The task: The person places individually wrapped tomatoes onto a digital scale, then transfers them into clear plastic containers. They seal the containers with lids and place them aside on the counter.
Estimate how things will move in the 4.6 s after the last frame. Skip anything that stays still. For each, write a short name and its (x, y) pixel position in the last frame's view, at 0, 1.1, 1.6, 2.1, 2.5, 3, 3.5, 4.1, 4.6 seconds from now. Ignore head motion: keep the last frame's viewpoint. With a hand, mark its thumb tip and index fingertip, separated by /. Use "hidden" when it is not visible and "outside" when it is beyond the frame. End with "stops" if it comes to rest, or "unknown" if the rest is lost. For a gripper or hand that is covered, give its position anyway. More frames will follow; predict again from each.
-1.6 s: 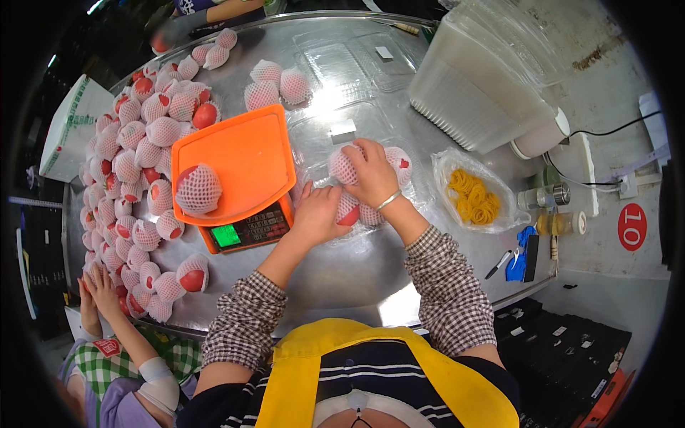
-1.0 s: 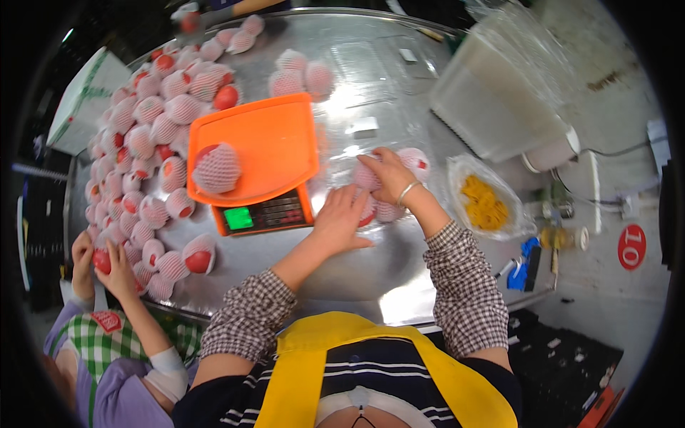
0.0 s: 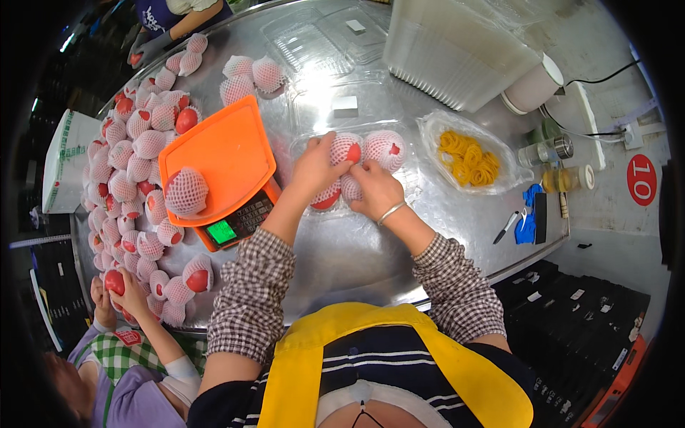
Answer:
clear plastic clamshell container: (349, 144) (349, 144) (349, 144) (349, 148) (366, 174) (360, 188) (369, 201) (364, 206) (363, 215)
tomato in foam net: (346, 150) (353, 191) (353, 191) (353, 191) (353, 191) (353, 191) (353, 191) (353, 191) (348, 202)
tomato in foam net: (324, 194) (322, 187) (328, 220) (328, 220) (328, 220) (328, 220) (328, 220) (328, 220) (326, 230)
tomato in foam net: (353, 186) (361, 186) (368, 225) (368, 225) (368, 225) (368, 225) (368, 225) (368, 225) (365, 235)
tomato in foam net: (384, 150) (384, 150) (384, 150) (384, 150) (384, 150) (384, 150) (384, 150) (384, 150) (392, 212)
left hand: (347, 166)/(330, 133) (323, 207)/(326, 177) (310, 151)/(289, 137) (263, 123)/(287, 125) (327, 200)/(305, 172) (320, 218)/(291, 191) (323, 229)/(319, 228) (317, 225)/(320, 233) (304, 207)/(313, 207)
right hand: (355, 204)/(353, 170) (375, 202)/(374, 179) (408, 134)/(415, 126) (425, 119)/(407, 128) (414, 161)/(417, 152) (444, 160)/(440, 148) (432, 225)/(431, 224) (429, 228)/(425, 232) (427, 217)/(416, 217)

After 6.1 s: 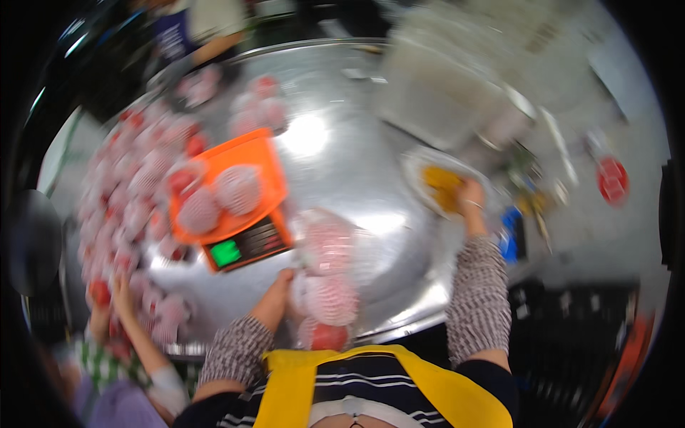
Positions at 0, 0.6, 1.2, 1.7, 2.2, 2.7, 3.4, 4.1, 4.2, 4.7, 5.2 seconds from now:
clear plastic clamshell container: (325, 280) (353, 284) (353, 320) (341, 332) (316, 314) (334, 317) (365, 399) outside outside (466, 427) hidden
tomato in foam net: hidden (319, 303) (314, 330) (302, 341) (283, 326) (295, 331) (325, 409) outside outside hidden hidden
tomato in foam net: (324, 334) (331, 343) (314, 371) (303, 386) (286, 369) (297, 375) outside outside outside hidden hidden
tomato in foam net: (332, 300) (355, 309) (351, 344) (345, 362) (322, 342) (336, 354) outside outside outside hidden hidden
tomato in foam net: (327, 246) (350, 255) (362, 289) (355, 301) (324, 281) (343, 288) (397, 384) (541, 411) outside hidden hidden
yellow rubber band: hidden hidden hidden hidden hidden hidden (437, 393) outside outside hidden hidden
left hand: (295, 278)/(315, 268) (311, 279)/(335, 270) (308, 308)/(334, 304) (307, 320)/(345, 296) (269, 311)/(312, 286) (273, 316)/(322, 292) (350, 376)/(389, 339) (517, 405)/(522, 385) outside/(546, 421) (442, 366)/(443, 356) (347, 327)/(347, 325)
right hand: (458, 185)/(459, 181) (470, 176)/(471, 176) (378, 322)/(385, 307) (383, 280)/(374, 259) (352, 260)/(340, 258) (373, 297)/(367, 292) outside/(445, 404) outside outside outside/(470, 417) (486, 400)/(483, 399)

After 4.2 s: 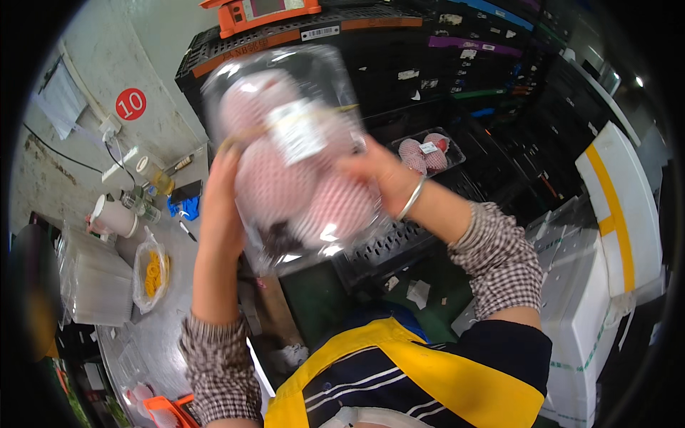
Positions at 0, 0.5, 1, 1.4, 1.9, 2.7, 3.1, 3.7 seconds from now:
clear plastic clamshell container: (294, 158) (371, 194) hidden hidden hidden hidden hidden hidden
left hand: (233, 150)/(252, 133) (256, 275)/(255, 272) (250, 356)/(256, 353) (240, 397)/(241, 395) (261, 425)/(261, 423) outside/(299, 423) (289, 419)/(299, 420) (290, 425)/(299, 426)
right hand: (336, 158)/(326, 134) (378, 180)/(362, 189) (352, 168)/(359, 168) (282, 108)/(286, 103) (191, 307)/(191, 305) (151, 379)/(148, 379) (143, 353)/(142, 353) (146, 375)/(137, 377)

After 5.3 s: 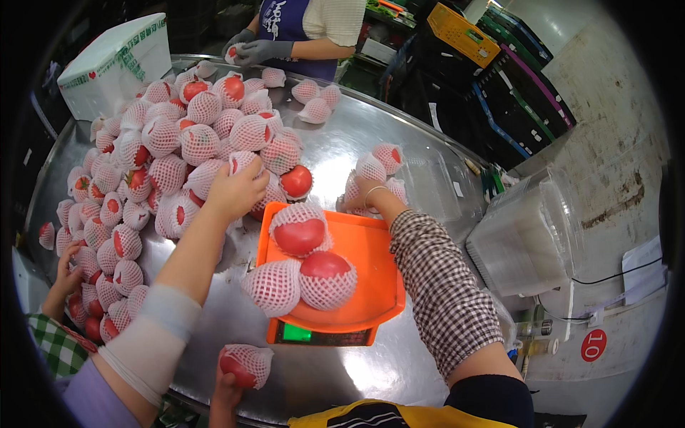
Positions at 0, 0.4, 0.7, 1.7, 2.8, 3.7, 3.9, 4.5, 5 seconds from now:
tomato in foam net: (245, 366) (240, 362) (281, 374) (313, 397) (329, 384) (224, 352) (226, 329) stops
tomato in foam net: (359, 193) (386, 232) (388, 253) stops
tomato in foam net: (326, 280) (326, 280) (326, 280) (326, 280) (326, 280) (326, 280) (324, 280) (331, 267) (325, 270)
left hand: (227, 374)/(235, 339) (224, 369)/(231, 345) (282, 383)/(259, 347) (289, 388)/(289, 385) (313, 386)/(315, 379) (228, 338)/(208, 323) (225, 316)/(213, 304) (182, 336)/(168, 317) (158, 297)/(135, 280)
right hand: (343, 209)/(356, 182) (386, 248)/(376, 206) (354, 354)/(360, 302) (303, 402)/(311, 367) (318, 378)/(329, 353) (262, 378)/(254, 351) (302, 323)/(311, 293) (318, 288)/(315, 257) (322, 294)/(315, 261)

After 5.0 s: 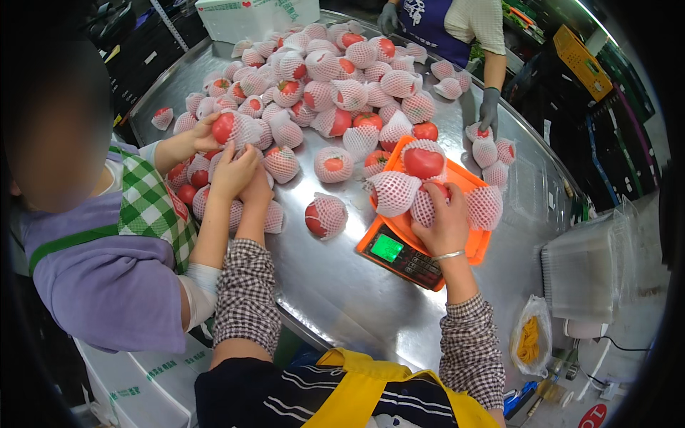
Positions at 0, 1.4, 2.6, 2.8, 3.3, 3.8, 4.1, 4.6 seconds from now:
tomato in foam net: (430, 202) (363, 314) (351, 216) (329, 185) (419, 162) (429, 158) (429, 158) (420, 151)
tomato in loose foam net: (424, 160) (424, 160) (420, 155) (412, 158) (494, 212) (353, 322) (342, 321) (354, 322)
left hand: (267, 187)/(253, 166) (330, 213)/(328, 205) (344, 229)/(346, 183) (316, 187)/(323, 158) (419, 163)/(420, 134) (372, 123)/(365, 107) (339, 135)/(339, 120) (420, 160)/(404, 124)
right hand: (421, 220)/(427, 186) (357, 335)/(357, 307) (424, 166)/(431, 136) (413, 176)/(404, 135) (479, 229)/(499, 189) (351, 338)/(341, 311) (341, 338)/(328, 311) (474, 222)/(493, 190)

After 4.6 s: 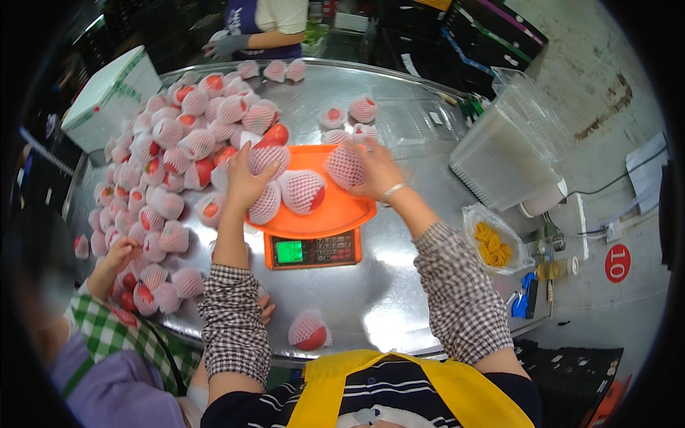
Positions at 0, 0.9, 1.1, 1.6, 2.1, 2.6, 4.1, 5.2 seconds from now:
tomato in foam net: (347, 165) (351, 173) (351, 173) (346, 172) (461, 202) (462, 257) (442, 260) hidden
tomato in foam net: (268, 159) (256, 171) (273, 164) (279, 162) (375, 191) (415, 252) (416, 266) (409, 264)
clear plastic clamshell container: hidden (498, 121) (446, 232) (441, 244) stops
left hand: (275, 166)/(247, 144) (241, 176)/(224, 152) (252, 184)/(230, 154) (294, 167)/(274, 141) (351, 186)/(371, 165) (412, 264)/(412, 237) (410, 288)/(413, 251) (283, 220)/(249, 181)
right hand: (354, 185)/(352, 147) (495, 180)/(492, 179) (441, 280)/(439, 275) (350, 198)/(341, 159) (458, 210)/(461, 187) (442, 273)/(449, 246) (428, 276)/(433, 252) (395, 241)/(403, 205)

